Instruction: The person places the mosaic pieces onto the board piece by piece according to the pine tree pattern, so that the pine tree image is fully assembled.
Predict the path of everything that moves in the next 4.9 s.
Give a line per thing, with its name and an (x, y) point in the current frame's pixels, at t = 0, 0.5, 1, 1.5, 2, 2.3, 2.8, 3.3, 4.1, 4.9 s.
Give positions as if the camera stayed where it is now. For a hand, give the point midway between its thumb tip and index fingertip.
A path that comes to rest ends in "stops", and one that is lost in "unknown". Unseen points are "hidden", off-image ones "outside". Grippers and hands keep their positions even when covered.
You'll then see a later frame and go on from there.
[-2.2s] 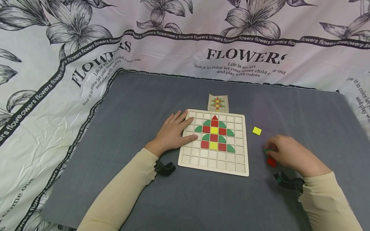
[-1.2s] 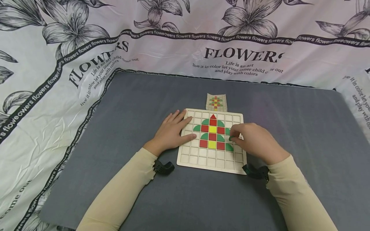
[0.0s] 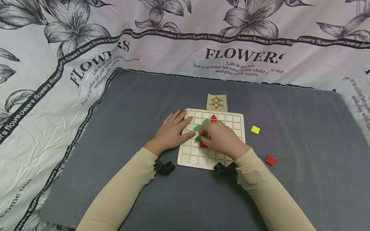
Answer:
red square mosaic piece: (271, 160) (271, 160) (271, 160) (271, 160) (271, 160) (271, 160) (271, 160) (271, 160) (263, 157) (228, 150)
right hand: (203, 139) (200, 141) (198, 143) (207, 141) (222, 142) (233, 142) (249, 150) (266, 157) (264, 159) (229, 153)

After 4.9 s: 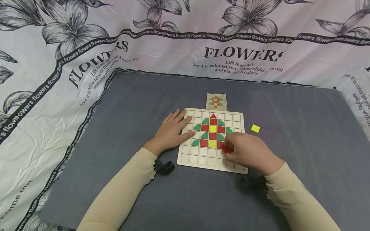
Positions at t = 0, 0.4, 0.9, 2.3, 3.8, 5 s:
red square mosaic piece: (228, 150) (213, 152) stops
yellow square mosaic piece: (256, 128) (256, 128) (256, 128) (255, 128) (214, 152) hidden
right hand: (229, 152) (217, 154) (214, 155) (255, 130) (220, 153) unknown

